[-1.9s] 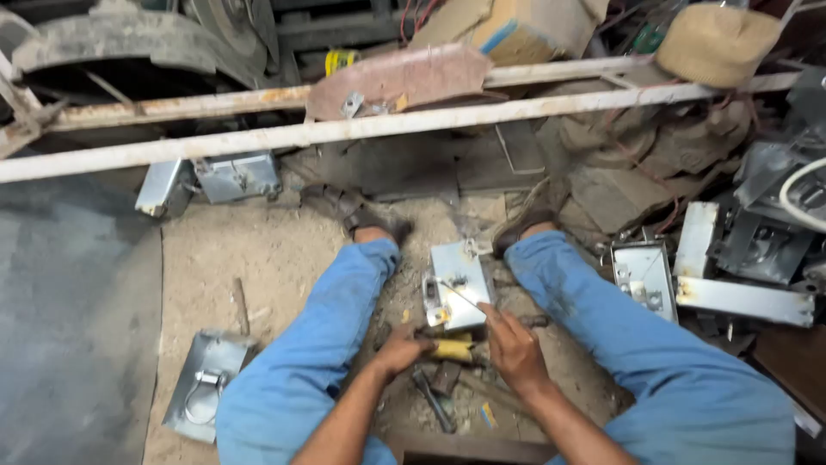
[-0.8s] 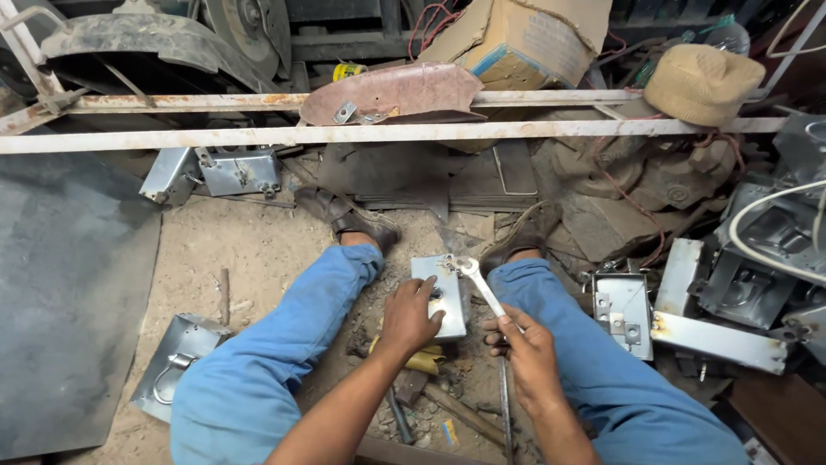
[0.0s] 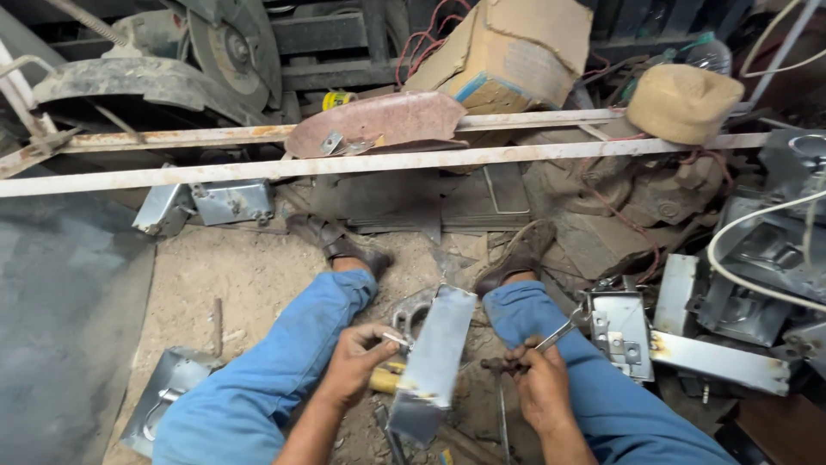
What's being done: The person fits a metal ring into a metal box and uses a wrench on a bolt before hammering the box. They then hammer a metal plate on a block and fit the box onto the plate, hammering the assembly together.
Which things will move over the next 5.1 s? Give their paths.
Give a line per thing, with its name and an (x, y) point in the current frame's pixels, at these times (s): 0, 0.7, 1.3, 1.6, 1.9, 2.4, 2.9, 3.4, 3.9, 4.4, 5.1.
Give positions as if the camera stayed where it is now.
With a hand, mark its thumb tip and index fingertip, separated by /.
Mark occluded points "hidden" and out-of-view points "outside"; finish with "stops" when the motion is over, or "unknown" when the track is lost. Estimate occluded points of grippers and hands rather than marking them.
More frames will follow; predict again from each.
shiny metal box with ring handle: (432, 362) (449, 374) (422, 356) (426, 365) (440, 356) (442, 357) (436, 353) (433, 351) (450, 337) (443, 340) (430, 348)
silver open-ended wrench: (552, 338) (513, 336) (507, 351) (493, 344) (510, 359) (510, 361) (507, 354) (498, 364) (516, 365) (513, 362) (504, 354)
left hand: (398, 347)/(401, 342) (433, 380)/(436, 368) (371, 357)/(386, 363) (389, 310)/(384, 318) (432, 334)/(412, 309) (442, 350)/(421, 344) (400, 326)/(381, 293) (392, 310)/(403, 269) (455, 372)/(446, 361) (477, 407)/(460, 389) (406, 324)/(395, 316)
right hand: (522, 350)/(525, 338) (505, 345)/(483, 338) (482, 356)/(481, 344) (483, 364)/(473, 348) (488, 366)/(482, 360) (488, 372)/(482, 365) (490, 374)/(482, 360) (478, 374)/(472, 378) (493, 365)/(488, 361) (491, 368)/(487, 368) (483, 379)/(479, 358)

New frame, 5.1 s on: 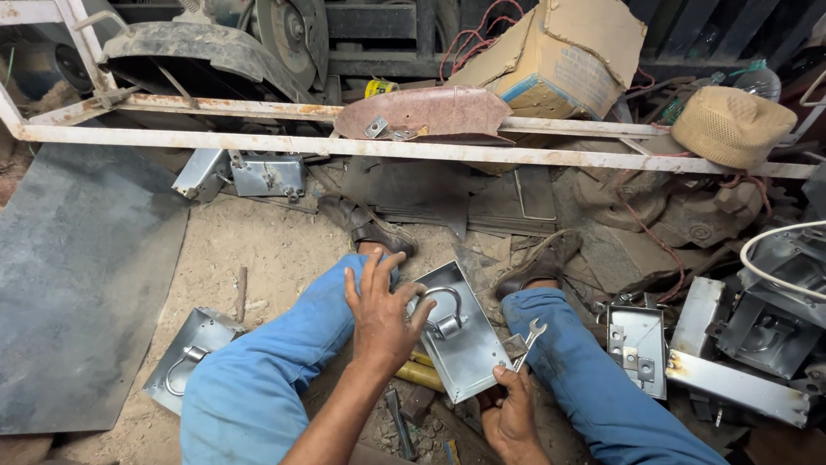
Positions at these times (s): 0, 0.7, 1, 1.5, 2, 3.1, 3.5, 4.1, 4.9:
shiny metal box with ring handle: (457, 332) (462, 325) (456, 332) (427, 335) (448, 296) (437, 311) stops
silver open-ended wrench: (525, 349) (526, 349) (524, 345) (518, 382) (479, 400) stops
small hammer with dark metal handle: hidden hidden hidden (516, 412) (510, 403) (521, 386) (527, 331) (509, 329) (516, 324)
left hand: (435, 307)/(424, 298) (452, 328)/(427, 298) (423, 297)/(396, 278) (416, 310)/(409, 284) (419, 282)/(437, 253) (447, 263)/(434, 269) stops
right hand: (500, 371)/(496, 351) (503, 367)/(498, 354) (500, 373)/(499, 344) (510, 392)/(508, 403) (507, 433)/(521, 416) (520, 398)/(525, 407) (528, 366)/(535, 337) (519, 363)/(509, 341) (522, 359)/(518, 324)

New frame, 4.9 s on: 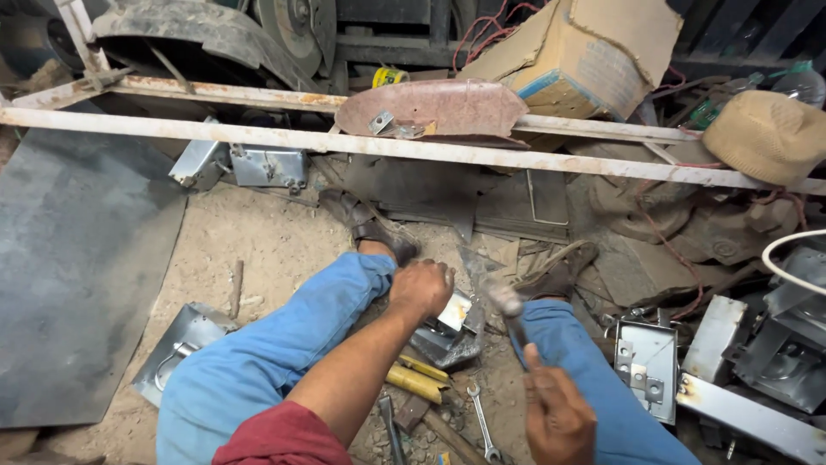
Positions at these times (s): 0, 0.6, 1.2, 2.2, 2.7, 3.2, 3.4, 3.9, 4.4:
small hammer with dark metal handle: (525, 345) (509, 349) (535, 330) (506, 344) (514, 349) (536, 336) (509, 347) (509, 337) (518, 358)
right hand: (530, 383)/(528, 346) (519, 385)/(517, 348) (529, 370)/(538, 333) (507, 372)/(508, 333) (511, 364)/(516, 327) (530, 352)/(541, 317) (513, 356)/(519, 320) (509, 363)/(514, 325) (519, 391)/(527, 353)

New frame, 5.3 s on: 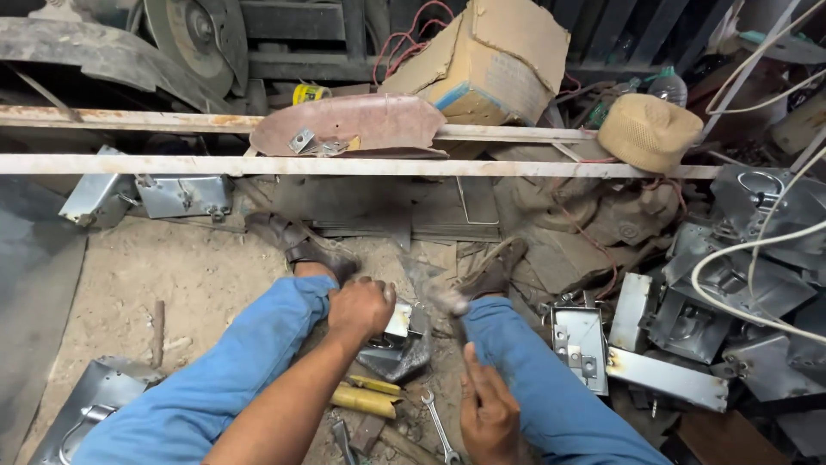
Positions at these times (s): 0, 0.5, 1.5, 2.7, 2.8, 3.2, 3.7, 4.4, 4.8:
shiny metal box with ring handle: (386, 329) (390, 323) (383, 329) (406, 317) (407, 317) (402, 318) (407, 326) (414, 324) (411, 320)
small hammer with dark metal handle: (465, 349) (455, 339) (475, 345) (485, 344) (471, 347) (463, 346) (466, 355) (489, 355) (480, 360)
left hand: (391, 288)/(381, 296) (396, 284)/(383, 290) (383, 291)/(360, 287) (416, 276)/(397, 261) (416, 274)/(397, 261) (412, 273)/(394, 261) (412, 281)/(395, 272) (417, 282)/(401, 274) (417, 274)/(403, 273)
right hand: (465, 381)/(466, 346) (458, 365)/(460, 333) (466, 364)/(497, 327) (486, 375)/(488, 339) (477, 370)/(477, 335) (470, 367)/(469, 332) (474, 382)/(471, 348) (487, 385)/(489, 353) (484, 392)/(484, 360)

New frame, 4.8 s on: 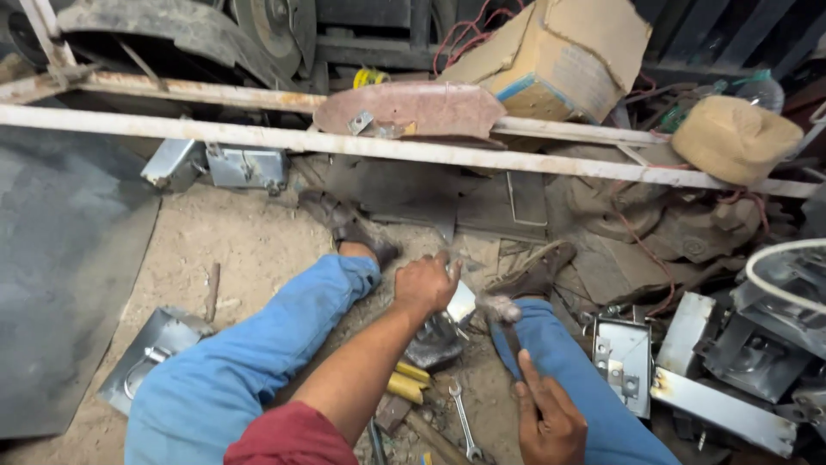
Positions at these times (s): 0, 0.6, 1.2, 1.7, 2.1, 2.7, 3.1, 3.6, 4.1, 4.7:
shiny metal box with ring handle: (448, 305) (447, 300) (445, 294) (421, 292) (426, 313) (423, 305) (423, 301) (419, 295) (418, 302) (421, 305)
small hammer with dark metal handle: (516, 353) (505, 352) (530, 342) (513, 346) (515, 360) (484, 364) (482, 363) (475, 367) (475, 360) (463, 370)
left hand: (459, 260)/(444, 257) (462, 263)/(448, 248) (441, 276)/(428, 269) (434, 325)/(428, 323) (439, 284)/(434, 258) (440, 296)/(437, 280) (437, 293)/(434, 276) (436, 288)/(432, 272) (436, 294)/(431, 278) (438, 300)/(434, 284)
right hand: (517, 384)/(521, 353) (511, 378)/(517, 341) (530, 373)/(554, 339) (514, 371)/(532, 339) (509, 378)/(513, 356) (490, 379)/(494, 362) (485, 384)/(487, 351) (484, 383)/(473, 350) (477, 388)/(473, 351) (473, 398)/(462, 360)

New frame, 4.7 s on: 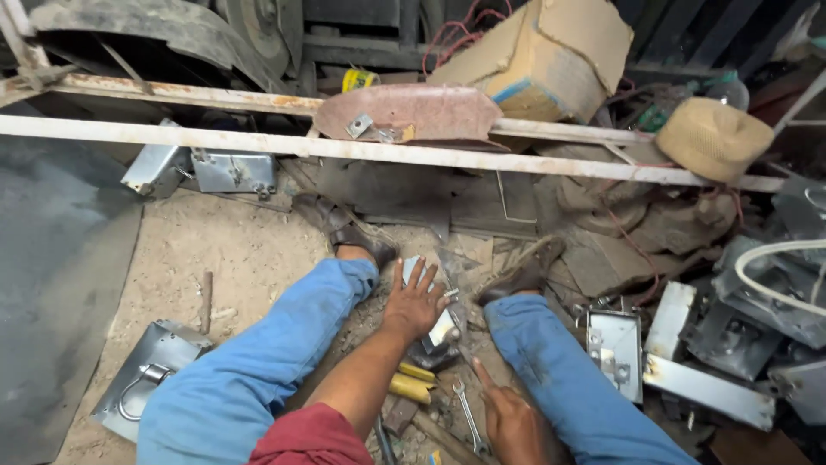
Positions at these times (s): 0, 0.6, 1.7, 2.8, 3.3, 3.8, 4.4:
shiny metal box with ring handle: (430, 306) (429, 301) (427, 300) (428, 302) (416, 294) (419, 318) (417, 314)
small hammer with dark metal handle: (479, 369) (481, 367) (463, 368) (523, 355) (531, 347) (532, 340) (509, 343)
left hand: (448, 300)/(441, 284) (449, 294)/(443, 277) (448, 301)/(442, 285) (421, 297)/(402, 298) (411, 286)/(400, 290) (413, 305)/(411, 301) (430, 287)/(416, 280)
right hand: (490, 396)/(478, 359) (487, 384)/(483, 346) (477, 392)/(469, 359) (523, 376)/(539, 345) (527, 368)/(543, 340) (528, 358)/(541, 335) (506, 359)/(517, 332)

